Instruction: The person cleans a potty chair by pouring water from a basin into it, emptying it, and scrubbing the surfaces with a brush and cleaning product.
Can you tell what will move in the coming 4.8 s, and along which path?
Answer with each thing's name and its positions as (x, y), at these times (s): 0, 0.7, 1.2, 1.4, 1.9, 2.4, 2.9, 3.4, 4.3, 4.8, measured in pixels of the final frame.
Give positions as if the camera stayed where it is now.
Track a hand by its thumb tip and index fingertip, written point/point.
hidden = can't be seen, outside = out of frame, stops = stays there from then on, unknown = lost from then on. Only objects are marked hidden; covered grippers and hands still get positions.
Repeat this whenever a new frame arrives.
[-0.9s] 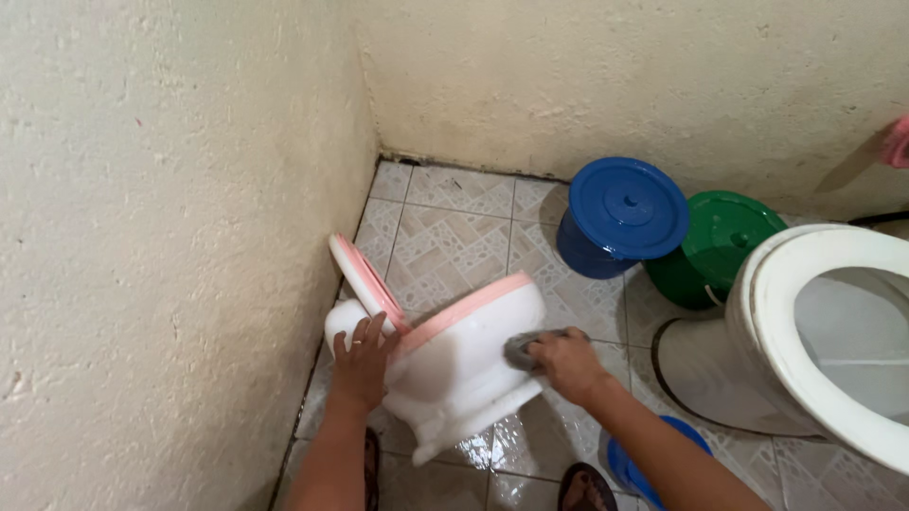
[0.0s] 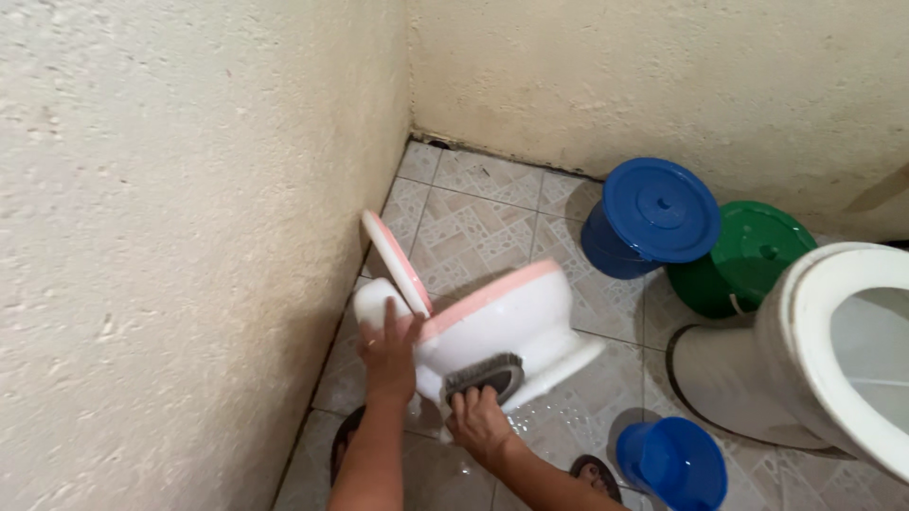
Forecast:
white and pink potty chair: (476, 338) (482, 330) (491, 308) (511, 313) (543, 320) (567, 324) (581, 326) stops
gray scrub brush: (484, 380) (504, 354) (552, 335) (571, 341) (632, 359) (622, 343) (636, 354) (637, 375) (644, 363) (597, 334)
left hand: (402, 348)/(419, 318) (432, 318)/(442, 293) (495, 270)/(511, 251) (523, 317)/(498, 238) (537, 346)/(563, 260) (559, 338)/(575, 254) (551, 354)/(591, 268) (552, 327)/(610, 269) (550, 327)/(614, 272) (558, 329)/(617, 273)
right hand: (467, 430)/(464, 415) (492, 404)/(471, 388) (546, 370)/(528, 357) (571, 374)/(552, 360) (656, 376)/(632, 367) (628, 375)/(603, 361) (645, 384)/(639, 355) (635, 396)/(622, 368) (637, 381)/(622, 365) (611, 346)/(613, 338)

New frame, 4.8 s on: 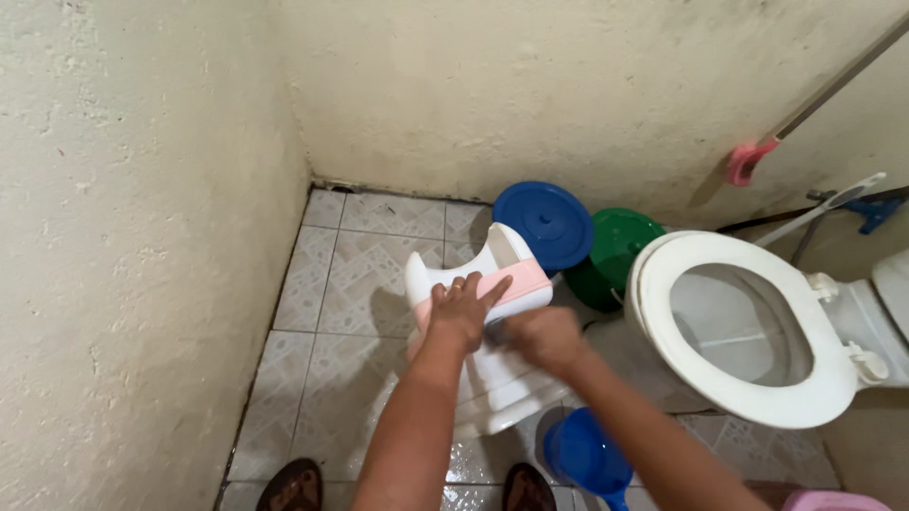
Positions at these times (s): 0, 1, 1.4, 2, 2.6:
white and pink potty chair: (486, 324) (496, 324) (499, 329) (500, 327) (504, 322)
gray scrub brush: (500, 334) (526, 284) (541, 274) (504, 298) (547, 286)
left hand: (466, 334)/(509, 276) (470, 326)/(494, 263) (454, 341)/(475, 284) stops
right hand: (513, 342)/(515, 334) (535, 293)/(542, 271) (548, 292)/(546, 261) (497, 327)/(484, 316) (559, 307)/(536, 283)

